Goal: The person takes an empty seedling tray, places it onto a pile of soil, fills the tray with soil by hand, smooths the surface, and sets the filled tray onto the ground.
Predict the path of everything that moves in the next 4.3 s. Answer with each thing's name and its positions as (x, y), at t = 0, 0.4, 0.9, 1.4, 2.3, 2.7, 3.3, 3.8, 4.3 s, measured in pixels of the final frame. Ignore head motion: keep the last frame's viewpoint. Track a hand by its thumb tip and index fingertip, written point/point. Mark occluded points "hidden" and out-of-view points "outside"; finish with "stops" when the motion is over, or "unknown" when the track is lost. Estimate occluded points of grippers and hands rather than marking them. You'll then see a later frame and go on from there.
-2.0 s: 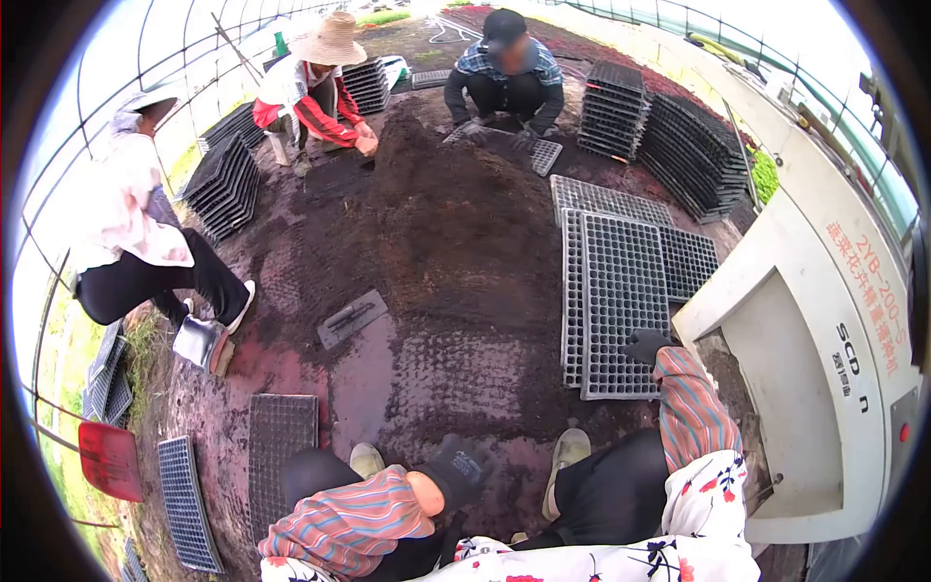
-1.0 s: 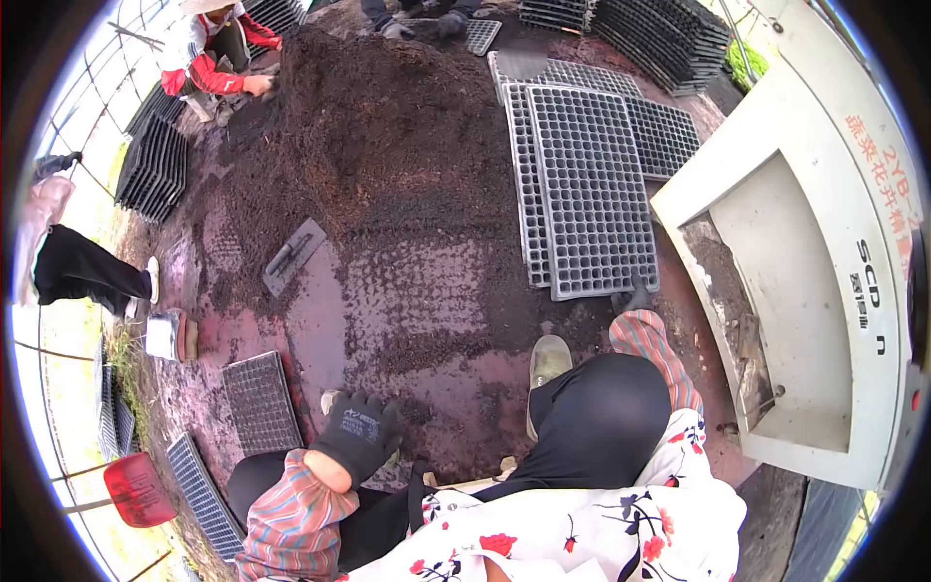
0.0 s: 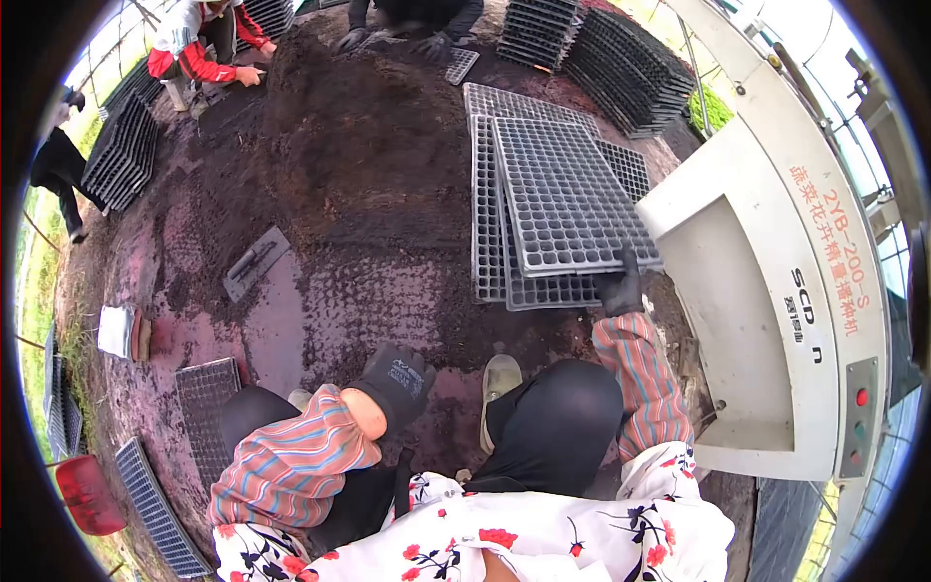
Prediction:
gray plastic seedling tray: (570, 192) (554, 131) (417, 219) (377, 176) (416, 196) (474, 147) (542, 172) (568, 175) (572, 178)
left hand: (419, 403)/(419, 375) (437, 334)/(430, 299) (395, 204)/(424, 207) (370, 222)/(363, 185) (354, 310)/(370, 261) (318, 280)/(307, 228) (406, 435)/(403, 431) (467, 281)/(459, 274) (495, 303)/(495, 297)
right hand: (624, 248)/(612, 240) (587, 198)/(593, 191) (458, 320)/(450, 283) (475, 239)/(465, 258) (445, 194)/(416, 206) (485, 172)/(481, 174) (568, 181)/(560, 169) (612, 181)/(609, 170) (623, 187)/(618, 175)

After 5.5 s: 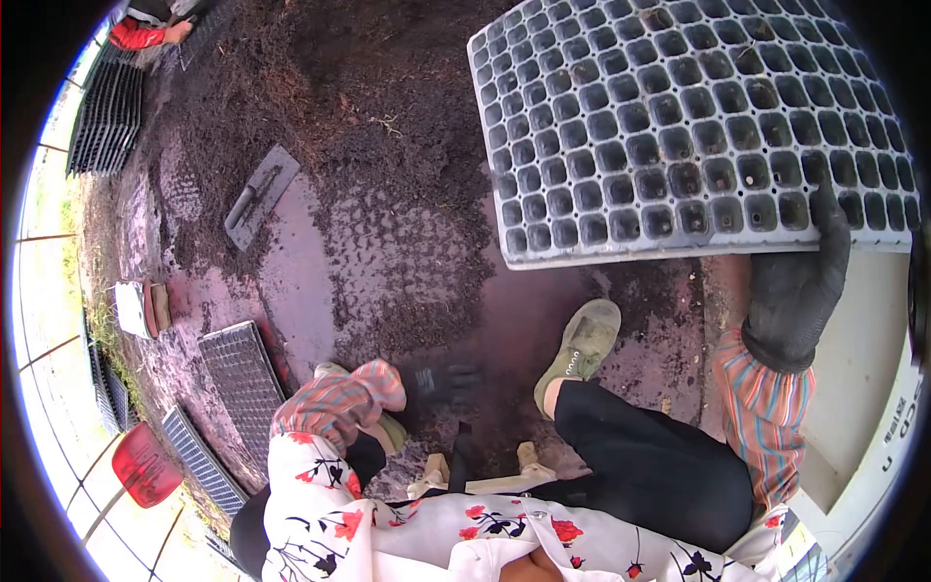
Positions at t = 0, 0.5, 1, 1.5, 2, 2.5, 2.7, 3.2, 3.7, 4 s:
gray plastic seedling tray: (687, 124) (634, 140) (638, 128) (693, 116) (690, 131) (584, 154) (569, 169) (601, 165) (612, 136) (617, 137)
left hand: (412, 383)/(404, 388) (422, 178)/(422, 154) (393, 256)/(412, 239) (417, 127)/(413, 118) (207, 310)/(191, 289) (348, 295)/(332, 259) (359, 320)/(347, 287) (386, 152)/(358, 110) outside (510, 30)/(501, 12)
right hand: (836, 209)/(813, 167) (774, 194)/(761, 163) (746, 199)/(728, 172) (750, 199)/(729, 166) (753, 193)/(741, 166) (644, 167)/(616, 164) (657, 150)/(615, 158) (670, 202)/(641, 205) (698, 187)/(667, 196) (691, 201)/(680, 177)

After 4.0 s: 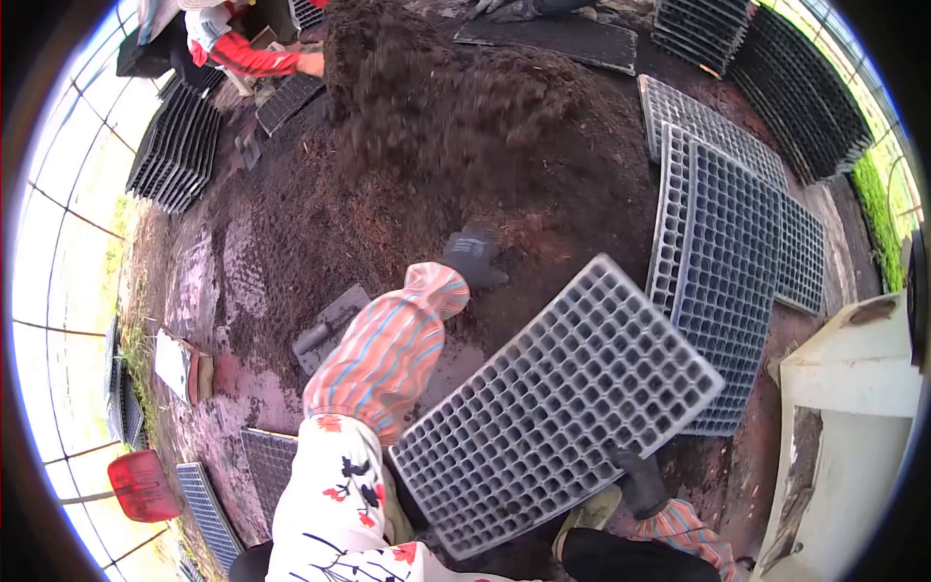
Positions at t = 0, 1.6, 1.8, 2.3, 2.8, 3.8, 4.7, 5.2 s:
gray plastic seedling tray: (553, 413) (697, 263) (717, 257) (714, 261) stops
left hand: (491, 273)/(491, 243) (486, 283)/(485, 256) (500, 301)/(477, 275) (518, 327)/(525, 301) (539, 355)/(542, 355) (487, 357)/(492, 348) (517, 333)/(516, 307) (467, 330)/(465, 310)
right hand: (612, 468)/(615, 441) (752, 390)/(740, 362) (758, 367)/(745, 338) (739, 358)/(714, 335) (638, 417)/(628, 410) (665, 425)/(658, 414) (620, 457)/(607, 447) (630, 455)/(618, 446)

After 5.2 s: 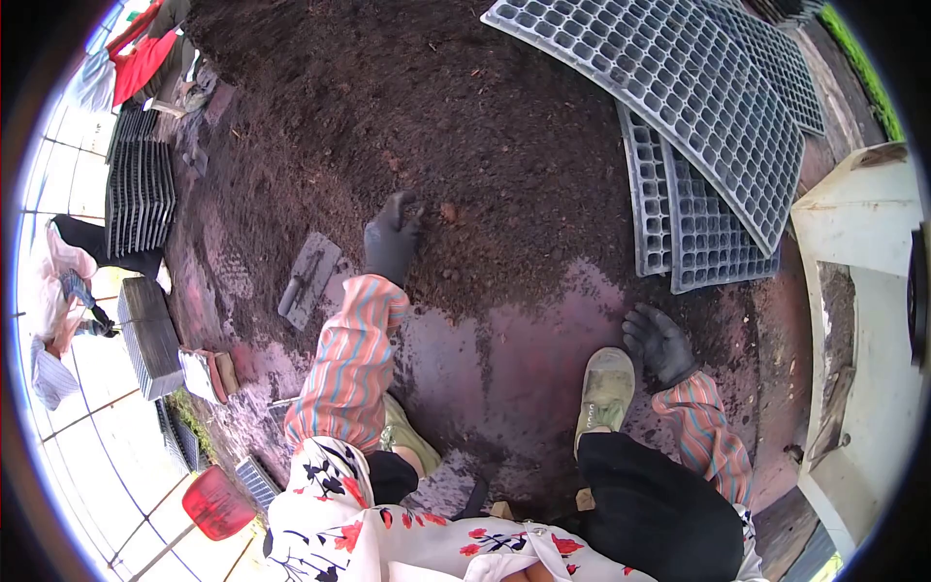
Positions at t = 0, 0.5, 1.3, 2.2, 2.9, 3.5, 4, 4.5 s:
left hand: (424, 212)/(417, 192) (434, 181)/(424, 172) (466, 169)/(470, 156) (476, 235)/(482, 197) (507, 160)/(510, 150) (386, 250)/(353, 243) (434, 196)/(424, 182) (411, 191)/(389, 178)
right hand: (657, 314)/(641, 306) (654, 313)/(638, 306) (649, 303)/(634, 300) (647, 309)/(632, 305) (649, 305)/(634, 300) (658, 325)/(644, 322) (663, 312)/(653, 311) (642, 339)/(659, 316)

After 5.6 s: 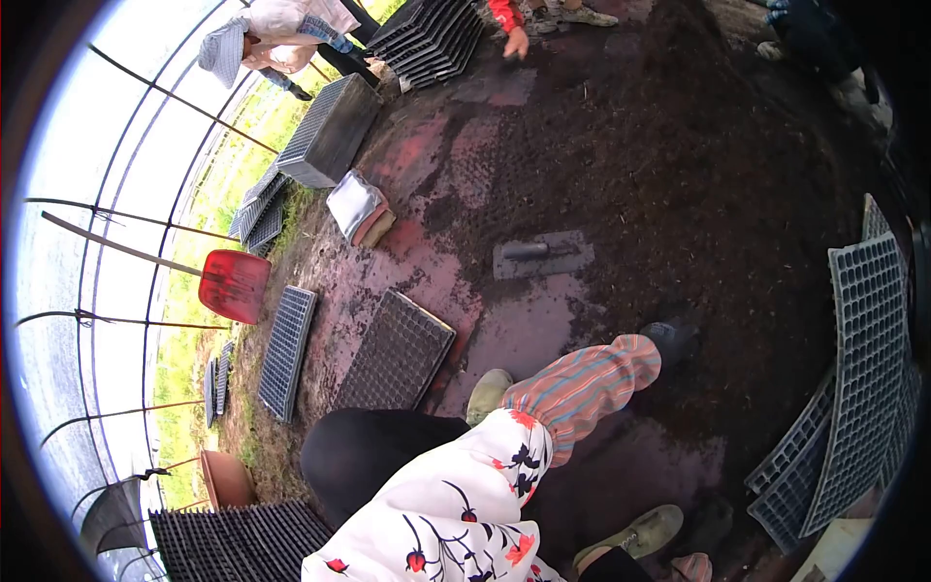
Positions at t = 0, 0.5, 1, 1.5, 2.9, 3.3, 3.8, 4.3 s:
left hand: (688, 347)/(697, 336) (689, 348)/(691, 342) (682, 357)/(684, 332) (703, 397)/(714, 384) (712, 334)/(706, 324) (681, 201)/(656, 170) (722, 286)/(729, 251) (702, 248)/(699, 230)

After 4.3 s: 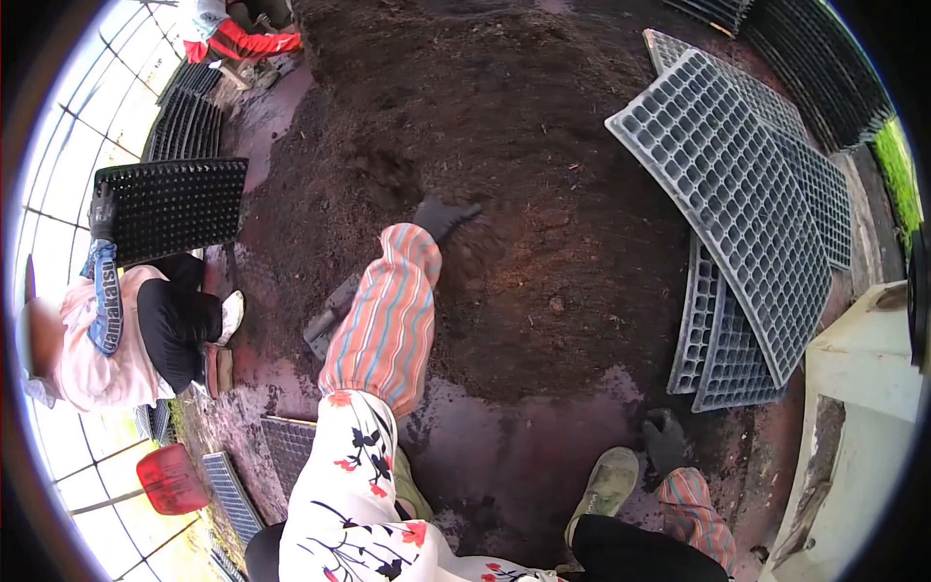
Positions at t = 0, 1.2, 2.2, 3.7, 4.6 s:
gray plastic seedling tray: (736, 196) (736, 196) (736, 196) (814, 267) (771, 248)
dark blue-gray seedling tray: (736, 349) (736, 349) (736, 349) (786, 328) (749, 355)
light gray seedling tray: (697, 317) (697, 317) (697, 317) (771, 316) (704, 312)
left hand: (469, 213)/(460, 194) (561, 307)/(572, 268) (596, 323)/(605, 303) (689, 350)/(697, 338) (537, 267)/(521, 244)
right hand: (648, 425)/(650, 416) (645, 428)/(651, 415) (647, 427)/(650, 416) (751, 415)/(760, 382) (706, 398)/(697, 388)

